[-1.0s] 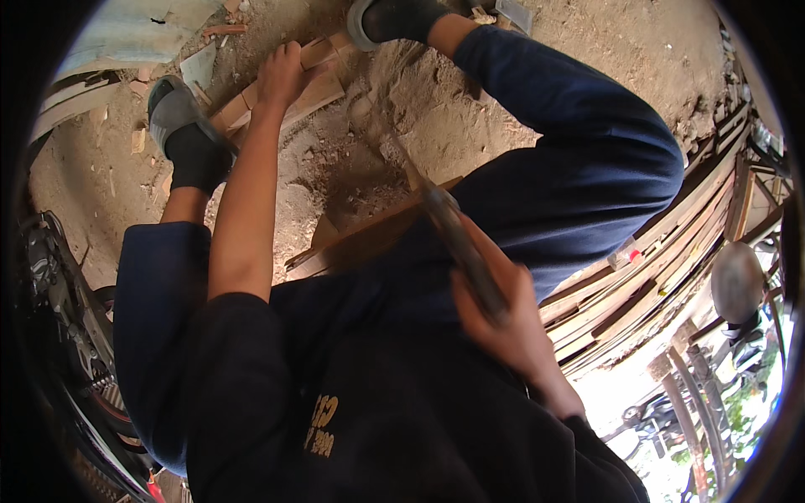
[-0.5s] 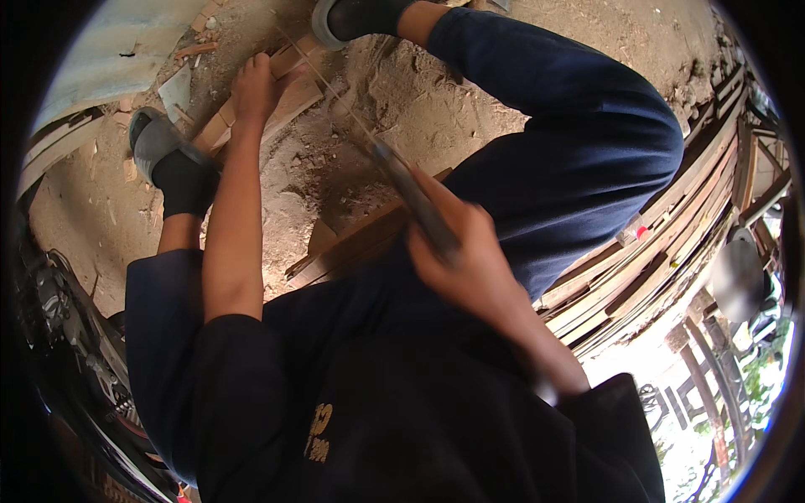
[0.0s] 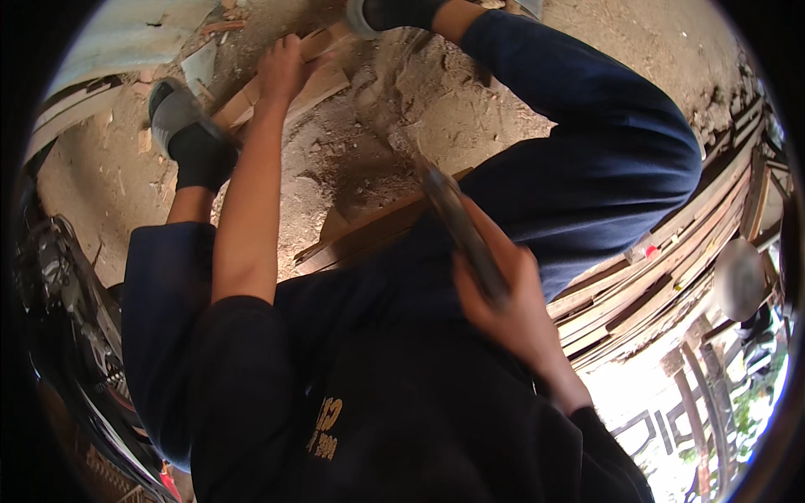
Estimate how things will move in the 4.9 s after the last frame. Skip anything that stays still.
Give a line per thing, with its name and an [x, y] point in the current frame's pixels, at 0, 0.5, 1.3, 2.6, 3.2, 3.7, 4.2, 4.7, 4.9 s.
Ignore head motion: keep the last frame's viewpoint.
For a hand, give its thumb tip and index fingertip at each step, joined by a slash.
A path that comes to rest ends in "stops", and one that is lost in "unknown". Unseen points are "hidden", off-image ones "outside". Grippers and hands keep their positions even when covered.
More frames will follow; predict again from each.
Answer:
hand saw with dark handle: [430, 180] [428, 158] [435, 170] [421, 157] [410, 131] [449, 187] [401, 134] [447, 183] [436, 160]
right hand: [461, 265]/[468, 197] [464, 246]/[465, 188] [472, 254]/[470, 197] [459, 240]/[456, 175] [450, 224]/[445, 164] [464, 261]/[464, 203] [444, 224]/[436, 169] [480, 266]/[477, 214] [479, 244]/[478, 195]

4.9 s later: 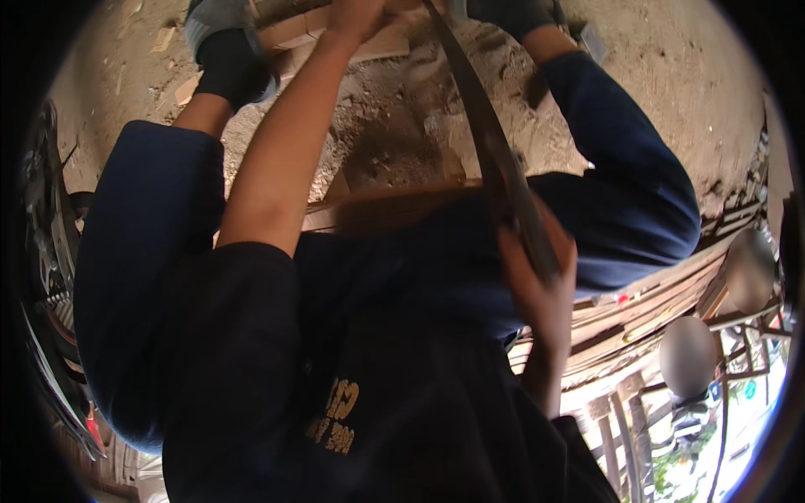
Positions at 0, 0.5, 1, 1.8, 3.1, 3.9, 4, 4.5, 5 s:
hand saw with dark handle: [494, 157] [496, 161] [575, 179] [522, 116] [475, 146] [473, 112] [475, 139] [491, 189] [463, 133]
left hand: [393, 14]/outside [396, 14]/outside [406, 17]/outside [398, 15]/outside [407, 12]/outside [397, 20]/outside stops
right hand: [512, 248]/[519, 203] [517, 239]/[519, 194] [582, 314]/[593, 263] [530, 204]/[545, 155] [478, 240]/[502, 191] [476, 199]/[501, 145] [482, 222]/[504, 169] [487, 270]/[510, 215] [465, 211]/[482, 162]

